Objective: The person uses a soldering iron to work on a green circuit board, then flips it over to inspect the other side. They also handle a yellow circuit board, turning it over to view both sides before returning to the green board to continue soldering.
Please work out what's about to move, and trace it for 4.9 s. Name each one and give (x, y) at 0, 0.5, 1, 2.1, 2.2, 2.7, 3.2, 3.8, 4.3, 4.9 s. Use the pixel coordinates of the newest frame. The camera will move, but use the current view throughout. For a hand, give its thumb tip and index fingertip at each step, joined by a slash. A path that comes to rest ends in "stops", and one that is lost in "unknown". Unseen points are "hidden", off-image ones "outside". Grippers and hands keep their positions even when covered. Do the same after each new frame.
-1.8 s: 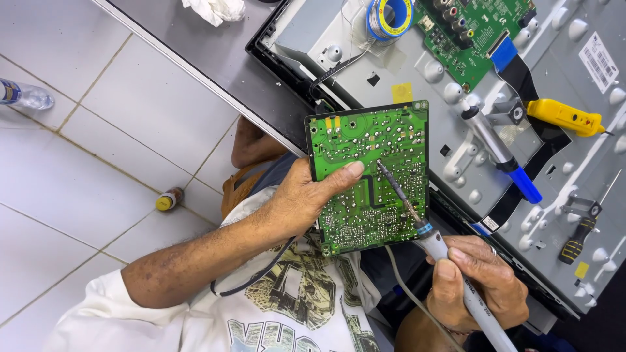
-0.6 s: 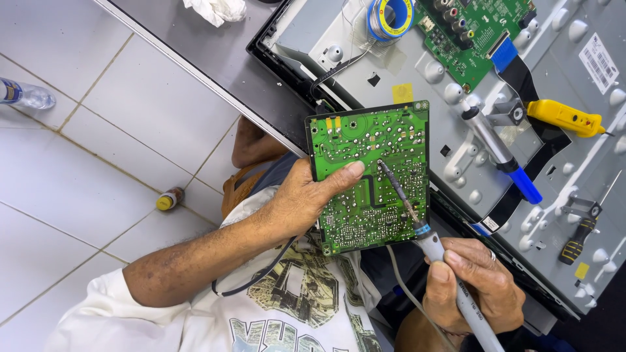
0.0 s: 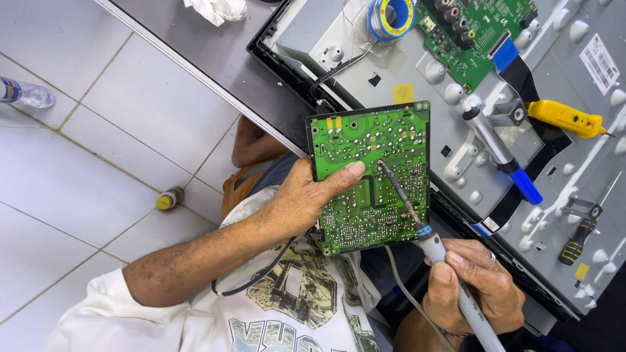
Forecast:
green circuit board: (372, 178) (372, 177) (372, 178) (371, 177) (372, 177) (370, 177) (373, 175) (372, 175) (361, 172) (366, 166)
gray soldering iron: (432, 246) (432, 247) (434, 245) (428, 247) (424, 249) (412, 251) (424, 250) (423, 250) (448, 267) (497, 282)
left hand: (358, 168)/(367, 160) (359, 168)/(369, 161) (360, 169)/(368, 162) (360, 168)/(369, 163) (359, 168)/(368, 164) (358, 167)/(368, 161) (359, 170)/(370, 161) (360, 170)/(369, 161) (351, 170)/(362, 155) (360, 167)/(347, 145)
right hand: (442, 265)/(454, 263) (441, 265)/(454, 263) (446, 261)/(455, 256) (437, 266)/(445, 262) (429, 270)/(441, 265) (408, 270)/(424, 267) (429, 269)/(440, 268) (429, 270)/(439, 267) (462, 287)/(470, 284) (506, 298)/(510, 298)

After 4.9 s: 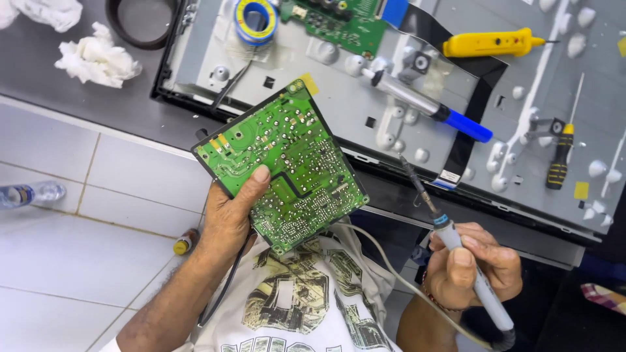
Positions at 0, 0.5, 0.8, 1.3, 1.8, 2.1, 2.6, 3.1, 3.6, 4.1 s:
green circuit board: (282, 166) (316, 155) (327, 150) (331, 141) (317, 136) (320, 126) (339, 126) (343, 125) stops
gray soldering iron: (450, 236) (475, 244) (457, 240) (427, 219) (437, 204) (443, 197) (431, 179) (420, 163) (440, 176) (452, 190)
left hand: (266, 171)/(267, 151) (309, 159)/(282, 146) (321, 178)/(318, 152) (324, 170)/(319, 139) (307, 160)/(302, 139) (308, 156)/(276, 188) (311, 162)/(309, 162) (310, 159)/(305, 140) (277, 180)/(272, 166) (183, 78)/(189, 67)
right hand: (460, 250)/(468, 248) (488, 257)/(491, 254) (472, 260)/(480, 253) (442, 243)/(454, 233) (448, 224)/(461, 217) (454, 217)/(467, 211) (441, 196)/(456, 192) (429, 176)/(445, 174) (451, 191)/(465, 187) (461, 209)/(477, 204)

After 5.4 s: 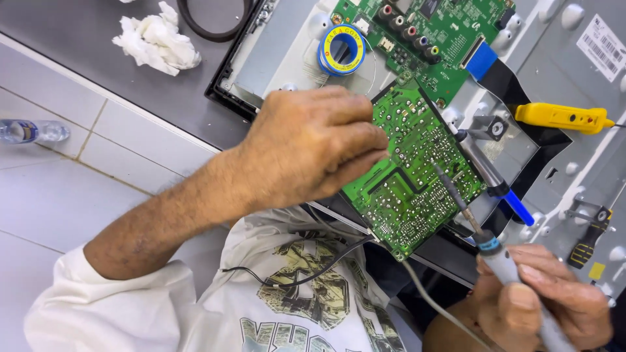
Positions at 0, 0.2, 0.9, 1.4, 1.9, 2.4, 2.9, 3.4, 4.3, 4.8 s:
gray soldering iron: (502, 264) (519, 253) (490, 232) (484, 233) stops
left hand: (390, 151)/(376, 143) (394, 141)/(372, 143) (389, 125)/(361, 138) (386, 123)/(355, 142) (388, 124)/(353, 146) stops
right hand: (514, 284)/(520, 266) (550, 277)/(552, 260) (513, 246)/(522, 238) (505, 249)/(516, 238) (501, 253)/(509, 234) (503, 258)/(512, 235) (524, 272)/(507, 238) (514, 267)/(510, 235) (505, 259)/(511, 233) (503, 260)/(511, 233)

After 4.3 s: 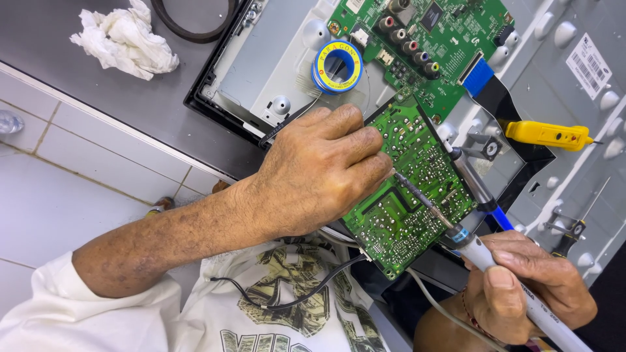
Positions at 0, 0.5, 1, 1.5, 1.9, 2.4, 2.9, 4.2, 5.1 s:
left hand: (396, 149)/(360, 171) (392, 149)/(360, 171) (389, 147)/(357, 173) (383, 145)/(359, 173) (386, 148)/(362, 171) (384, 145)/(361, 172) (389, 164)/(370, 169) (380, 149)/(367, 166) (377, 148)/(367, 166)
right hand: (498, 277)/(505, 252) (496, 279)/(505, 252) (516, 287)/(499, 255) (518, 285)/(500, 256) (516, 286)/(499, 255) (515, 291)/(499, 257) (536, 338)/(511, 263) (504, 283)/(505, 255) (517, 286)/(498, 255)

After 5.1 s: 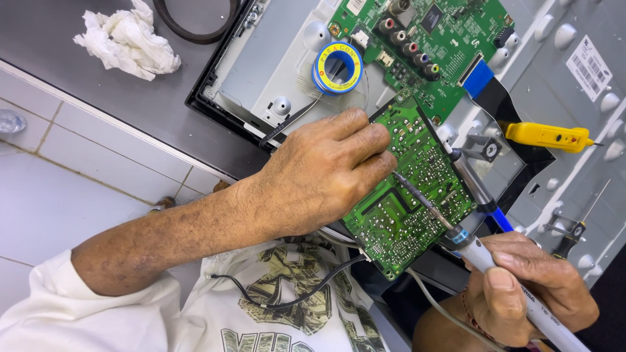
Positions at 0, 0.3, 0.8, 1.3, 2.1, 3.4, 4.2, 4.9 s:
left hand: (379, 147)/(369, 165) (381, 149)/(372, 162) (382, 148)/(372, 164) (382, 149)/(370, 164) (382, 145)/(369, 168) (384, 149)/(370, 165) (381, 146)/(371, 165) (378, 162)/(381, 154)
right hand: (518, 287)/(500, 255) (520, 287)/(499, 256) (518, 286)/(499, 257) (521, 287)/(498, 256) (516, 285)/(498, 255) (520, 300)/(498, 256) (516, 293)/(499, 256) (514, 285)/(496, 255)

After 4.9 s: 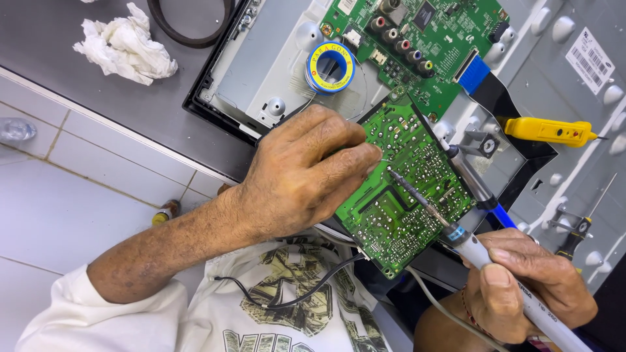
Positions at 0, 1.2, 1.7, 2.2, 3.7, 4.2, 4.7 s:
left hand: (369, 161)/(372, 153) (393, 173)/(384, 181) (381, 170)/(381, 175) (378, 168)/(379, 176) (380, 164)/(380, 175) stops
right hand: (515, 284)/(496, 253) (498, 291)/(499, 264) (500, 289)/(489, 256) (498, 287)/(487, 256) (486, 272)/(499, 260) (505, 292)/(492, 259) (504, 291)/(494, 260)

